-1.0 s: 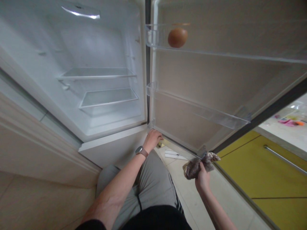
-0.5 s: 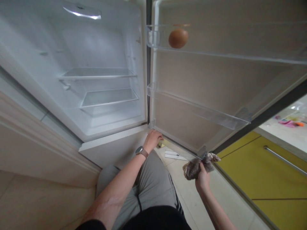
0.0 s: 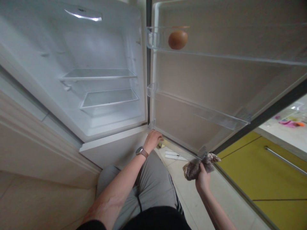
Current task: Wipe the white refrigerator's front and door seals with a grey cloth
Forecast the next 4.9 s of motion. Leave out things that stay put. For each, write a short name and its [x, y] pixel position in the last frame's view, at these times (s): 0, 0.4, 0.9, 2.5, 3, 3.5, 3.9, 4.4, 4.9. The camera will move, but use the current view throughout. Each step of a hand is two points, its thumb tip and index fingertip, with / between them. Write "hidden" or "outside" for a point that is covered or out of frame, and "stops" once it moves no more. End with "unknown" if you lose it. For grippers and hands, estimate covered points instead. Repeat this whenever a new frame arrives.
grey patterned cloth: [198, 167] [198, 167] [198, 167] [198, 168] [198, 166] [197, 167] [182, 161] [158, 150] [188, 166]
right hand: [200, 162]/[200, 160] [200, 162]/[200, 160] [200, 162]/[200, 160] [200, 162]/[201, 160] [200, 162]/[201, 160] [200, 162]/[201, 160] [191, 159]/[186, 153] [163, 143]/[157, 141] [195, 163]/[187, 163]

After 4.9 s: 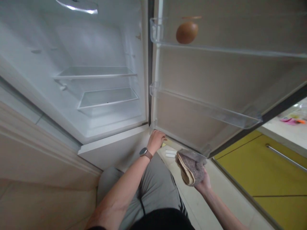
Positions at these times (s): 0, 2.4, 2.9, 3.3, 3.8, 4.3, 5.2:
grey patterned cloth: [191, 166] [163, 148] [149, 134] [137, 120] [154, 129] [168, 141] [156, 132]
refrigerator door: [211, 79] [209, 84] [205, 84] stops
left hand: [166, 137]/[165, 141] [156, 142]/[161, 143] unknown
right hand: [198, 163]/[190, 163] [184, 161]/[187, 164] [183, 162]/[187, 165] [182, 162]/[186, 165] [185, 160]/[188, 164] stops

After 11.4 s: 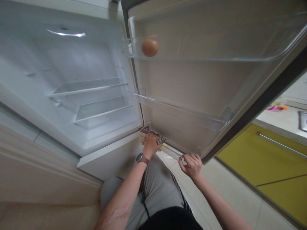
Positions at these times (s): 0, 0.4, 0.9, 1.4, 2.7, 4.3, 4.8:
grey patterned cloth: [153, 135] [153, 135] [153, 135] [152, 135] [152, 135] [148, 125] [155, 136]
left hand: [161, 141]/[160, 141] [161, 141]/[160, 141] [161, 141]/[160, 141] [161, 141]/[160, 141] [162, 141]/[160, 141] [143, 122]/[145, 124] [168, 142]/[166, 143]
right hand: [181, 157]/[183, 160] [181, 157]/[184, 160] [181, 157]/[183, 160] [181, 157]/[183, 160] [181, 157]/[183, 160] [219, 139]/[248, 130] [219, 141]/[248, 132]

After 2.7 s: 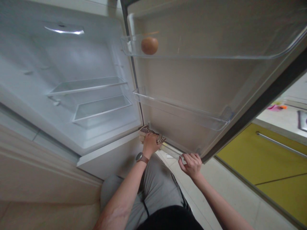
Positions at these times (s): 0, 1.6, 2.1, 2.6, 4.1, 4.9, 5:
grey patterned cloth: [152, 134] [147, 124] [155, 136] [180, 152] [138, 131] [174, 161] [171, 160]
left hand: [162, 140]/[160, 140] [143, 121]/[145, 123] [168, 141]/[166, 142] [193, 162]/[188, 161] [137, 125]/[137, 126] [167, 155]/[172, 155] unknown
right hand: [181, 156]/[183, 159] [219, 138]/[247, 130] [219, 140]/[248, 131] unknown

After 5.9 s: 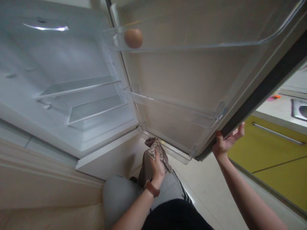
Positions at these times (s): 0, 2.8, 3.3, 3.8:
grey patterned cloth: [157, 152] hidden [127, 108] [151, 116]
refrigerator door: [181, 80] hidden [186, 104] [185, 101]

